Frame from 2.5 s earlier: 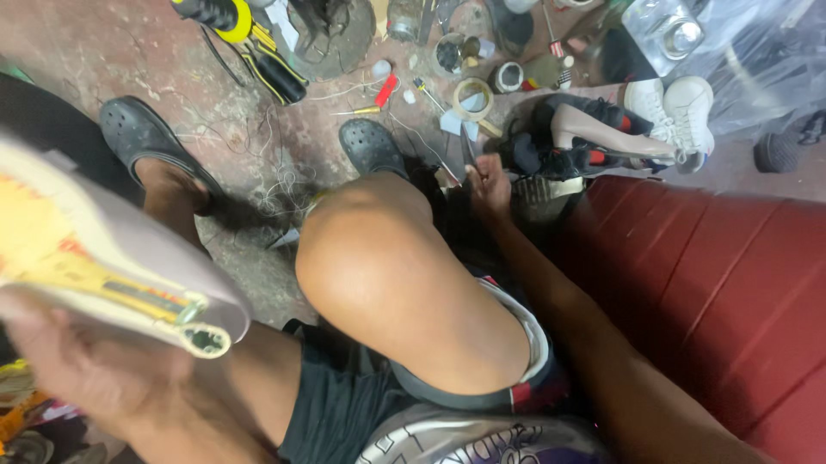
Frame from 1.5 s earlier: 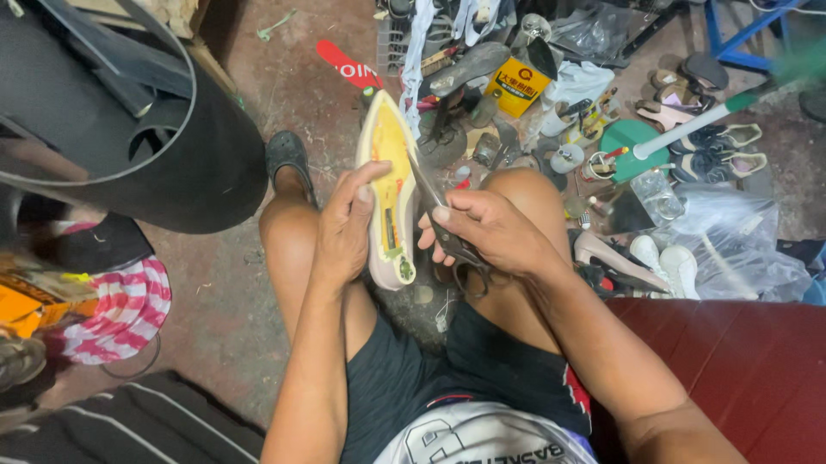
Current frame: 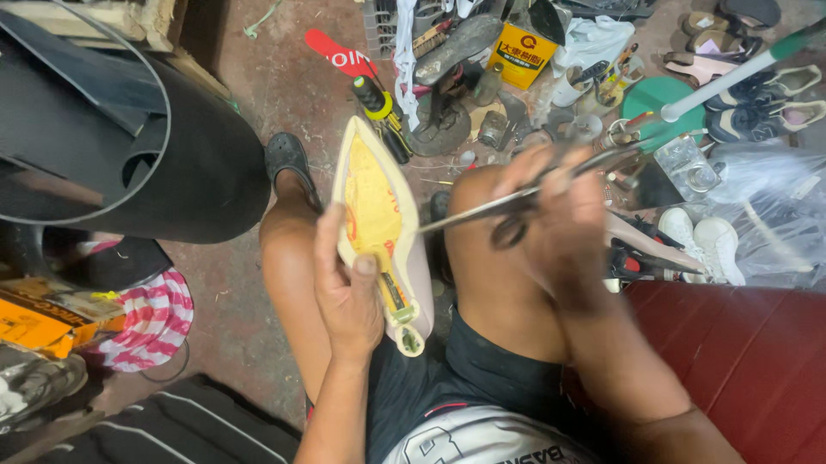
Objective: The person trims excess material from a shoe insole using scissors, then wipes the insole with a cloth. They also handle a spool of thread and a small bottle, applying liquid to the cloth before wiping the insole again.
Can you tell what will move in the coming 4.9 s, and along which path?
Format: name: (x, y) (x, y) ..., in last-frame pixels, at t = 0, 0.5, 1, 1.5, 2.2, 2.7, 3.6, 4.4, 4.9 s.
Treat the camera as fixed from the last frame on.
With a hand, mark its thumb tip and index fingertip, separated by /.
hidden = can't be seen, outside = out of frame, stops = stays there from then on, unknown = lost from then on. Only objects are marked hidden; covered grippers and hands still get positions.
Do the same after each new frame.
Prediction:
pale pink high-heeled shoe with yellow underside: (381, 232) (396, 249) (404, 252) stops
large metal scissors: (523, 200) (498, 200) (471, 217) (468, 231) (466, 242) (466, 219) (466, 233) (467, 246) (465, 221)
left hand: (370, 256)/(339, 212) (391, 257)/(368, 213) (402, 264)/(372, 219) stops
right hand: (551, 176)/(533, 184) (505, 210)/(501, 192) (496, 228)/(482, 209) (493, 243)/(475, 222) (492, 251)/(468, 226) (495, 230)/(475, 208) (489, 244)/(472, 221) (492, 254)/(474, 231) (494, 233)/(477, 213)

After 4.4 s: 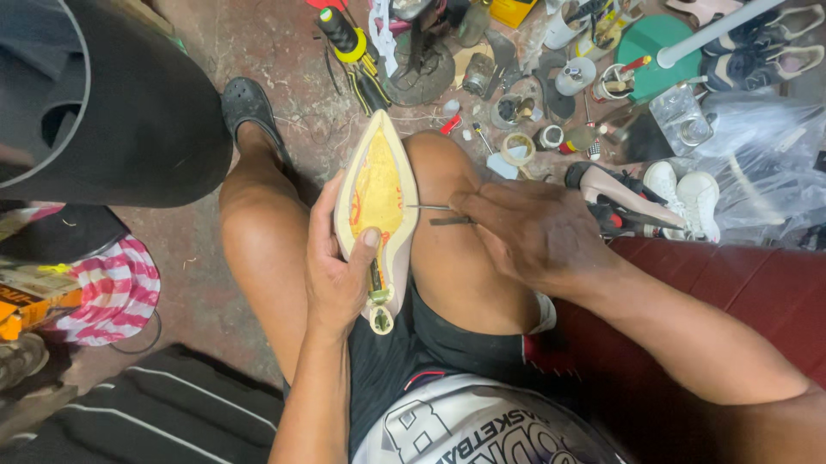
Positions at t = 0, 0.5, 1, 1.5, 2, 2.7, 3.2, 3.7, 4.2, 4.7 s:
pale pink high-heeled shoe with yellow underside: (379, 219) (376, 216) (375, 225) (375, 221) (374, 221) (374, 218) (374, 222) (388, 228) (387, 237) (380, 234)
large metal scissors: (450, 214) (448, 185) (446, 198) (442, 219) (441, 194) (442, 212) (450, 172) (456, 199) (462, 195) (454, 195)
left hand: (376, 230)/(342, 178) (376, 232)/(342, 181) (373, 234)/(339, 183) (371, 234)/(339, 183) (370, 235)/(338, 183) (369, 230)/(335, 178) (370, 237)/(342, 182) (382, 248)/(357, 189) stops
right hand: (478, 224)/(459, 198) (481, 199)/(464, 176) (475, 210)/(455, 186) (469, 227)/(445, 204) (476, 207)/(455, 182) (472, 227)/(447, 200) (478, 190)/(458, 160) (483, 216)/(460, 182) (484, 210)/(462, 184) (481, 208)/(460, 177)

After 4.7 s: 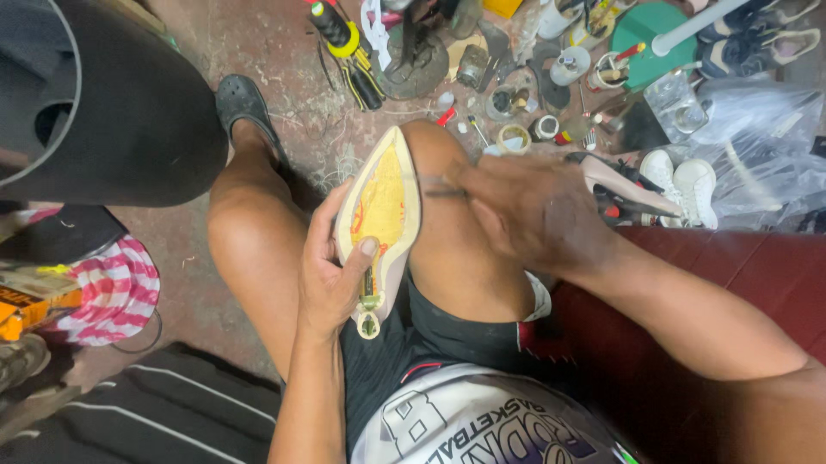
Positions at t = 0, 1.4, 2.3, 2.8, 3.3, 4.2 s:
pale pink high-heeled shoe with yellow underside: (379, 228) (353, 219) (341, 214) (328, 197) (330, 198) (330, 188)
large metal scissors: (452, 188) (428, 132) (616, 30) (555, 142) hidden hidden
left hand: (377, 242)/(350, 185) (356, 244)/(306, 188) (331, 221)/(297, 172) (328, 215)/(284, 177) (330, 208)/(289, 180) (335, 186)/(295, 171)
right hand: (478, 201)/(457, 170) (380, 192)/(397, 160) (576, 51)/(594, 80) (527, 130)/(530, 117) (515, 207)/(514, 203) (495, 211)/(499, 199)

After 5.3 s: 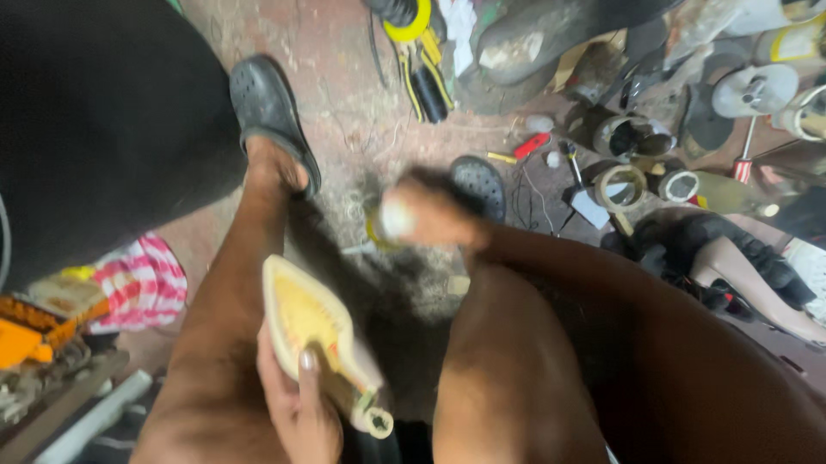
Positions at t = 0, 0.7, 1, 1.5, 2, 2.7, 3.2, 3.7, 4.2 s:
pale pink high-heeled shoe with yellow underside: (323, 338) (431, 253) (430, 250) hidden hidden (410, 195) stops
white thread spool with yellow base: (391, 218) (432, 124) (432, 129) (438, 128) (474, 204) (493, 136) (496, 137) (498, 126) (444, 127)
left hand: (306, 351)/(273, 314) (425, 268)/(405, 241) (423, 254)/(392, 232) (418, 203)/(428, 211) (397, 181)/(398, 196) (454, 217)/(455, 225) (448, 198)/(452, 216) (443, 204)/(447, 219) (425, 189)/(429, 206)
right hand: (399, 238)/(385, 200) (454, 130)/(452, 118) (455, 132)/(450, 123) (467, 128)/(460, 128) (486, 189)/(477, 170) (516, 141)/(510, 129) (510, 150)/(515, 128) (506, 136)/(515, 118) (440, 146)/(460, 109)

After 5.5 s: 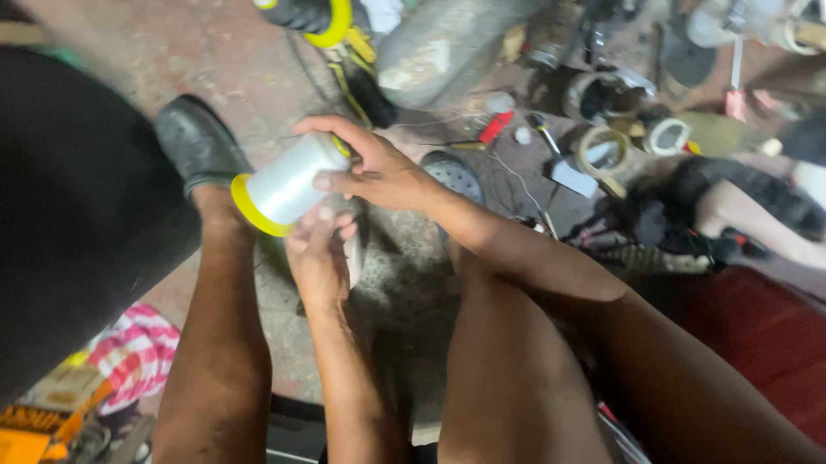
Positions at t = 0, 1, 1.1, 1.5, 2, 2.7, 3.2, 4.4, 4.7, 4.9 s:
white thread spool with yellow base: (292, 183) (387, 249) (369, 212) (290, 132) stops
white cloth strip: (383, 13) (383, 13) (383, 13) (383, 13) (383, 13) (383, 13) hidden (405, 95) (403, 125) (414, 121)
left hand: (326, 212)/(321, 199) (313, 214)/(326, 223) (321, 212)/(330, 209) (432, 244)/(428, 227) (376, 212)/(404, 200) (410, 205)/(424, 201) (372, 85)/(379, 76) (400, 117)/(393, 91) (398, 114)/(399, 116) (406, 123)/(413, 114)
right hand: (317, 183)/(297, 126) (371, 233)/(343, 208) (363, 207)/(350, 164) (306, 149)/(262, 114) (369, 204)/(363, 167) (475, 257)/(456, 233) (485, 239)/(466, 230) (594, 254)/(586, 232) (567, 261)/(567, 240) (567, 256)/(569, 244)

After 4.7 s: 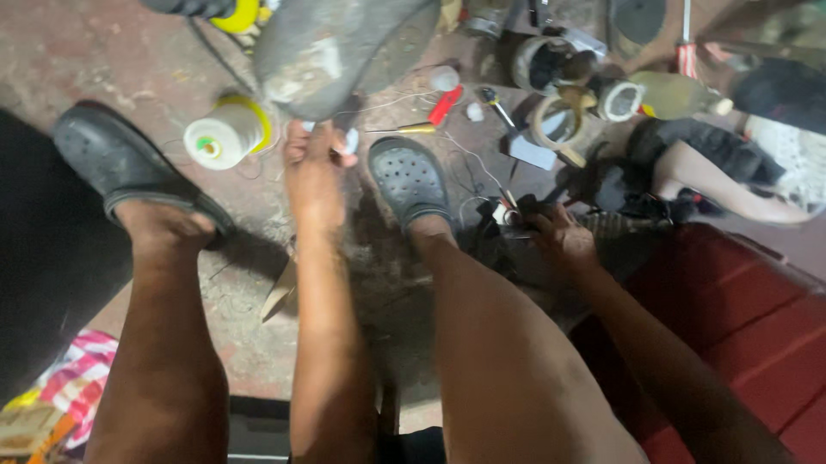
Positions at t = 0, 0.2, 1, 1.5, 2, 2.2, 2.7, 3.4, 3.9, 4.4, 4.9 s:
large metal scissors: hidden hidden (517, 152) (394, 194) (398, 214) (404, 190) (433, 203) (428, 187) (423, 197) (372, 196) (402, 176)
white cloth strip: (329, 131) (342, 125) (283, 63) (283, 63) (283, 63) (283, 63) (292, 18) (353, 133) (361, 143) (325, 131) (339, 138)
left hand: (324, 117)/(327, 120) (336, 126)/(342, 114) (362, 162)/(371, 153) (406, 159)/(405, 147) (365, 153)/(384, 152) (333, 150)/(360, 138) (300, 14)/(271, 11) (351, 171)/(336, 167) (277, 65)/(279, 71) (265, 126)/(267, 119) (292, 162)/(294, 155)
right hand: (533, 240)/(532, 219) (532, 236)/(534, 224) (513, 148)/(527, 150) (406, 216)/(399, 191) (412, 246)/(395, 231) (418, 235)/(430, 237) (444, 232)/(453, 235) (433, 234)/(442, 237) (427, 239)/(443, 241) (412, 223)/(408, 246) (436, 206)/(420, 236)

